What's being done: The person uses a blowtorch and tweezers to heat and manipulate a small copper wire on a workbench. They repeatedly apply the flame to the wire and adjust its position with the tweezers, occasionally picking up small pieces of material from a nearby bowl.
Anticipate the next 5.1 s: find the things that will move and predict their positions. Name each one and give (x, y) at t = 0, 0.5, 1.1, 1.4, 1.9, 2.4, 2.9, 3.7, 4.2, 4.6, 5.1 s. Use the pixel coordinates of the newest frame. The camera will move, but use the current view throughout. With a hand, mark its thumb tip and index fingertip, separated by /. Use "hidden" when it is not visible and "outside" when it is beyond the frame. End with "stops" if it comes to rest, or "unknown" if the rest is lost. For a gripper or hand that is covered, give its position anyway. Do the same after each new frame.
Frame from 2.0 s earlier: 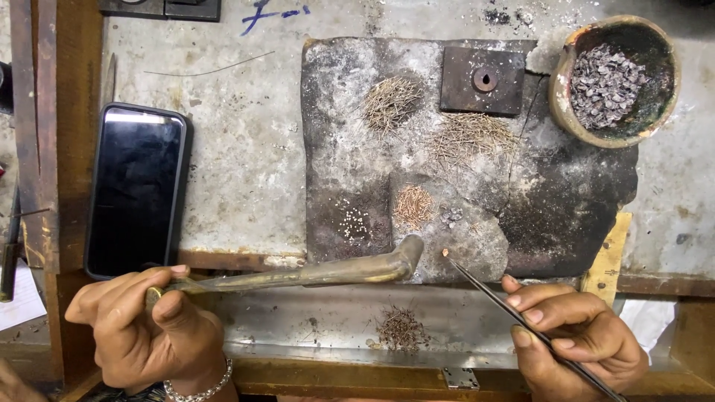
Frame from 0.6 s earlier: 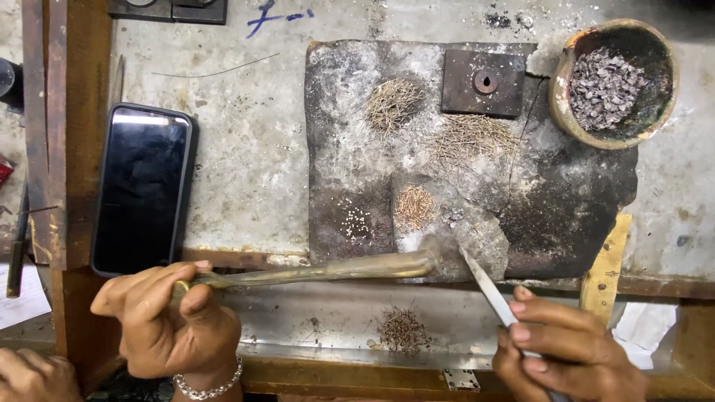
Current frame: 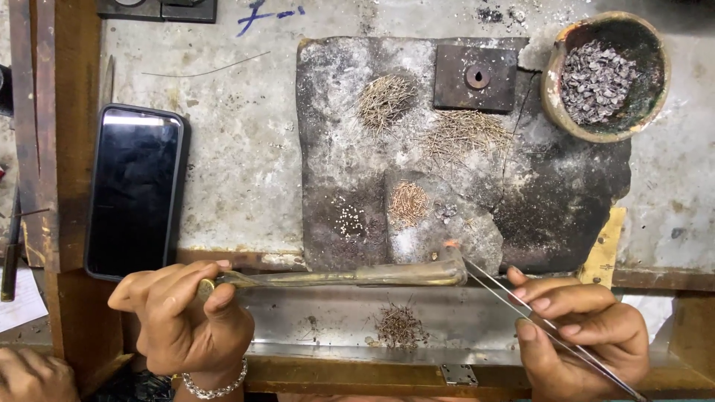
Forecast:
brass blowtorch: (335, 277) (321, 278) (329, 281) (317, 277) (311, 277) (314, 274) (326, 270) (327, 278) (317, 279) (322, 280) (331, 283)
steel tweezers: (552, 329) (539, 327) (544, 332) (575, 331) (559, 320) (555, 324) (563, 342) (557, 319) stops
tiny copper piece: (451, 242) (451, 242) (451, 242) (451, 242) (451, 242) (466, 228) (460, 236) (454, 244) (451, 245) stops
left hand: (222, 289)/(214, 271) (198, 292)/(195, 276) (211, 292)/(201, 274) (197, 290)/(193, 277) (194, 293)/(186, 280) (198, 289)/(192, 273) (213, 288)/(204, 273) (207, 287)/(200, 272) (198, 292)/(193, 279) (203, 290)/(198, 276) (215, 290)/(207, 273)
right hand: (528, 330)/(568, 337) (520, 332)/(559, 335) (526, 339)/(566, 341) (545, 326)/(592, 339) (535, 320)/(581, 333) (529, 322)/(578, 339) (539, 367)/(574, 364) (535, 317)/(573, 333) (537, 315)/(575, 330) (535, 315)/(572, 330) (530, 315)/(569, 330)

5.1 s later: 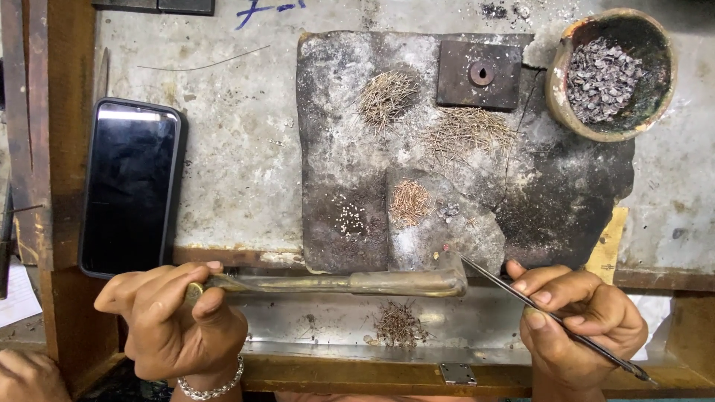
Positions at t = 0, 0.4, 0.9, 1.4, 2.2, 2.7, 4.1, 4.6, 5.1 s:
brass blowtorch: (330, 284) (324, 278) (331, 278) (329, 278) (314, 274) (306, 273) (306, 270) (333, 268) (337, 268)
left hand: (211, 291)/(203, 273) (200, 287)/(196, 275) (211, 286)/(204, 267) (210, 286)/(202, 269) (192, 289)/(186, 274) (180, 285)/(180, 274) (186, 286)/(183, 275) (204, 282)/(193, 263) (205, 282)/(192, 262)

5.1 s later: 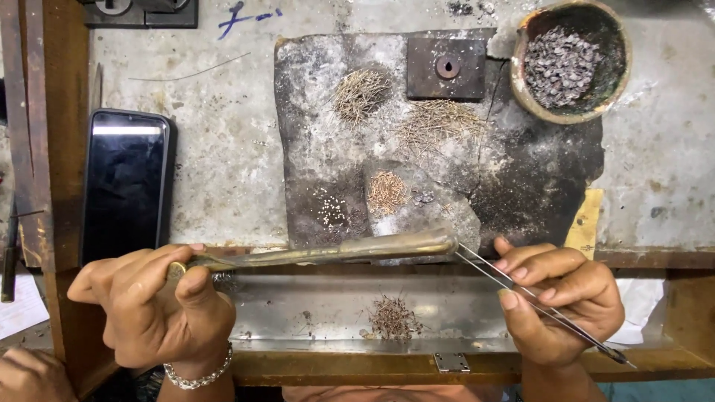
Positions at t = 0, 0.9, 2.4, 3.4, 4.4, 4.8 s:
brass blowtorch: (317, 256) (320, 258) (290, 263) (292, 262) (323, 256) (309, 260)
steel tweezers: (544, 307) (543, 307) (527, 304) (522, 308) (534, 318) (544, 294)
left hand: (189, 269)/(180, 253) (199, 270)/(192, 256) (166, 280)/(163, 272) (169, 278)/(165, 268) (196, 264)/(191, 265) (189, 271)/(186, 259)
right hand: (509, 294)/(546, 300) (511, 297)/(548, 300) (510, 310)/(547, 318) (505, 313)/(541, 324) (516, 322)/(551, 332) (527, 291)/(562, 305)

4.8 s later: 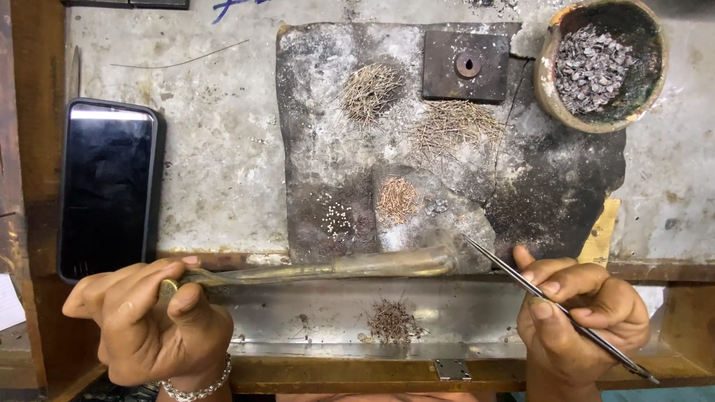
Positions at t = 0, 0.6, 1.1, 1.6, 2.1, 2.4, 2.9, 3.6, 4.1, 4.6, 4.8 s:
brass blowtorch: (313, 271) (309, 271) (324, 277) (322, 278) (327, 276) (327, 276) (321, 275) (283, 268) (283, 268) (281, 268) (276, 267)
left hand: (181, 287)/(177, 271) (178, 288)/(172, 275) (194, 288)/(185, 271) (188, 288)/(181, 272) (195, 282)/(188, 265) (197, 284)/(187, 266) (189, 284)/(181, 270) (146, 289)/(144, 278) (145, 288)/(141, 278) (140, 290)/(137, 281) (136, 292)/(135, 283)
right hand: (540, 305)/(578, 322) (537, 310)/(572, 326) (535, 311)/(571, 323) (529, 311)/(565, 323) (528, 311)/(565, 322) (527, 312)/(566, 323) (527, 310)/(565, 323) (530, 313)/(567, 322) (530, 310)/(568, 319) (530, 311)/(570, 319) (542, 313)/(588, 321)

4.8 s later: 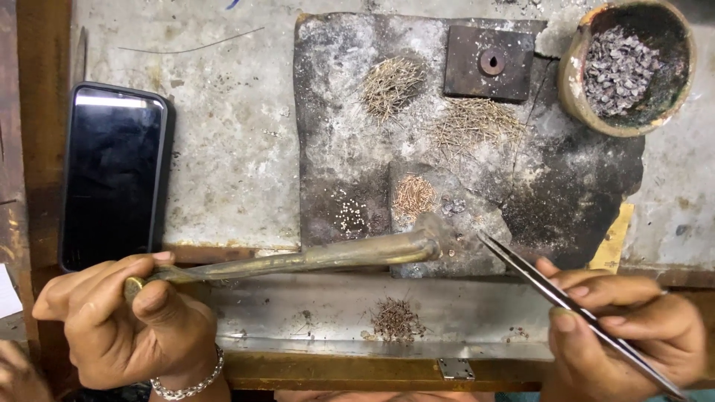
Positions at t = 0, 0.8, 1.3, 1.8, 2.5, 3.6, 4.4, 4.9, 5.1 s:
brass blowtorch: (288, 262) (277, 257) (272, 254) (267, 248) (262, 244) (269, 237) (282, 250) (335, 267) (335, 272)
steel tweezers: (581, 315) (556, 306) (565, 316) (520, 319) (613, 277) (616, 265) (571, 285) (554, 290) (551, 293)
left hand: (147, 286)/(143, 276) (129, 288)/(128, 276) (120, 285)/(122, 277) (116, 284)/(119, 276) (108, 282)/(116, 274) (124, 273)/(126, 266) (136, 278)/(139, 272) (206, 283)/(197, 262) (205, 287)/(194, 266)
right hand: (557, 316)/(605, 325) (508, 286)/(549, 301) (501, 267)/(555, 305) (470, 281)/(523, 325) (559, 268)/(624, 301) (563, 238)/(620, 256) (566, 288)/(608, 308) (548, 297)/(586, 318) (545, 298)/(583, 319)

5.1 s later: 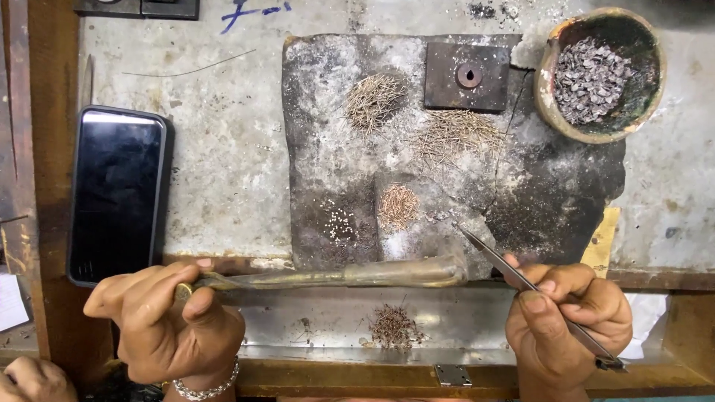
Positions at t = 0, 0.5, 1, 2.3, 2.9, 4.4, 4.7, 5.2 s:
brass blowtorch: (324, 278) (326, 282) (326, 281) (321, 280) (282, 262) (272, 261) (271, 272) (268, 252)
steel tweezers: (538, 296) (540, 298) (539, 300) (540, 301) (557, 326) (596, 257) (576, 258) (591, 255)
left hand: (198, 295)/(190, 275) (199, 293)/(192, 276) (200, 292)/(192, 275) (192, 291)/(185, 275) (157, 289)/(150, 276) (141, 283)/(140, 268) (135, 280)/(138, 271) (139, 288)/(134, 284)
right hand: (533, 301)/(570, 321) (534, 304)/(569, 321) (533, 305)/(568, 320) (532, 305)/(569, 319) (546, 334)/(580, 341) (556, 247)/(607, 261) (553, 236)/(573, 291) (544, 238)/(588, 267)

